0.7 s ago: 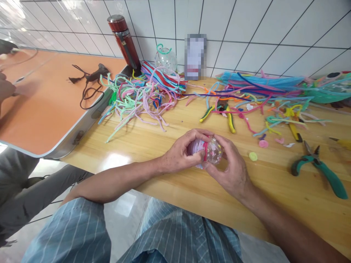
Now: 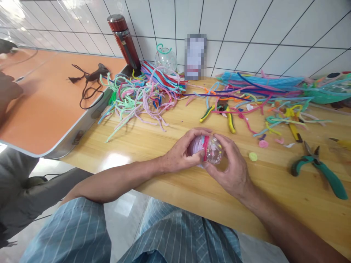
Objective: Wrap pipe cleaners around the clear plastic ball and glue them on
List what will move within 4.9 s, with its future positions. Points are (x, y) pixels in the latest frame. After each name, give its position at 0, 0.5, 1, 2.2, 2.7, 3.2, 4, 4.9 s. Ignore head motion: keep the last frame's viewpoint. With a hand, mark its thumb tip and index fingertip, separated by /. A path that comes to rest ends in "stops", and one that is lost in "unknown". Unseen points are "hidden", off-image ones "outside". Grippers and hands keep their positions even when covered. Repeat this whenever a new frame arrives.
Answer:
left hand: (207, 155)/(211, 136) (207, 156)/(211, 136) (208, 159)/(212, 137) (208, 160)/(211, 133) (210, 169)/(215, 135) (208, 169)/(218, 147) (208, 168)/(215, 145) (208, 167)/(219, 147)
right hand: (204, 158)/(212, 135) (203, 160)/(213, 134) (206, 160)/(213, 134) (206, 161)/(213, 136) (206, 165)/(213, 135) (205, 165)/(215, 135) (203, 165)/(220, 133) (205, 164)/(217, 134)

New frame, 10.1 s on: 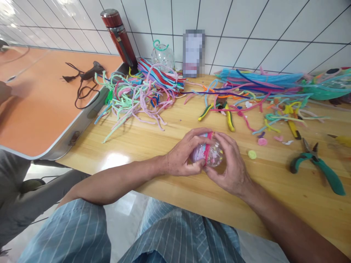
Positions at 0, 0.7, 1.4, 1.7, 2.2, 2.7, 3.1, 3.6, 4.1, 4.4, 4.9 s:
left hand: (207, 165)/(216, 143) (206, 165)/(216, 143) (207, 165)/(217, 143) (207, 172)/(218, 140) (208, 158)/(210, 129) (208, 158)/(210, 129) (207, 152)/(209, 129) (207, 149)/(209, 132) (205, 136)/(208, 132) stops

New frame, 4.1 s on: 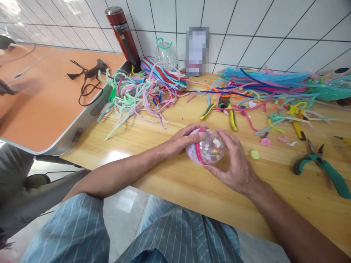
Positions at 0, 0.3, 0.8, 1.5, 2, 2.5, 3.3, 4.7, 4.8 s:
left hand: (207, 135)/(210, 131) (206, 133)/(208, 130) (205, 134)/(207, 130) (208, 138)/(208, 131) (208, 143)/(206, 126) (212, 165)/(215, 134) (212, 154)/(214, 129) stops

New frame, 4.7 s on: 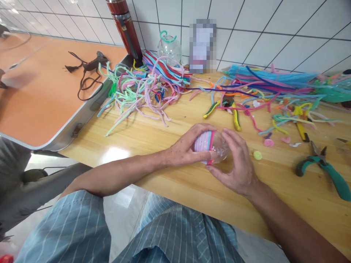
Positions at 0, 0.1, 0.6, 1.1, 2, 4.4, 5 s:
yellow hot glue gun: (349, 143) (349, 143) (349, 143) (349, 143) (349, 143) hidden (263, 136)
left hand: (216, 157)/(218, 131) (216, 155)/(217, 130) (217, 166)/(223, 137) (219, 165)/(222, 138) (215, 166)/(224, 137) (215, 156)/(215, 131) (215, 154)/(215, 130)
right hand: (208, 162)/(222, 132) (207, 161)/(220, 134) (209, 164)/(213, 138) stops

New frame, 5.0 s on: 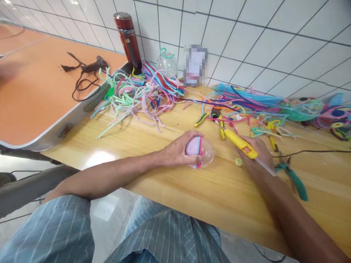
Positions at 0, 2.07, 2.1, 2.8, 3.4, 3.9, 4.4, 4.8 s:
clear plastic ball wrapped with pipe cleaners: (199, 152) (218, 153) (219, 155) (220, 153) (220, 151) (217, 145) stops
yellow hot glue gun: (242, 145) (290, 157) (292, 156) (318, 115) (269, 174) stops
bunch of blue and multicolored pipe cleaners: (248, 104) (248, 104) (248, 104) (255, 102) (252, 102) stops
left hand: (204, 160)/(204, 138) (224, 148)/(221, 140) (223, 145)/(221, 140) unknown
right hand: (238, 148)/(237, 138) (273, 165)/(265, 166) (273, 164)/(263, 165) (290, 123)/(280, 127) (290, 175)/(280, 161) (214, 157)/(222, 140) (215, 157)/(226, 141) (216, 158)/(226, 140)

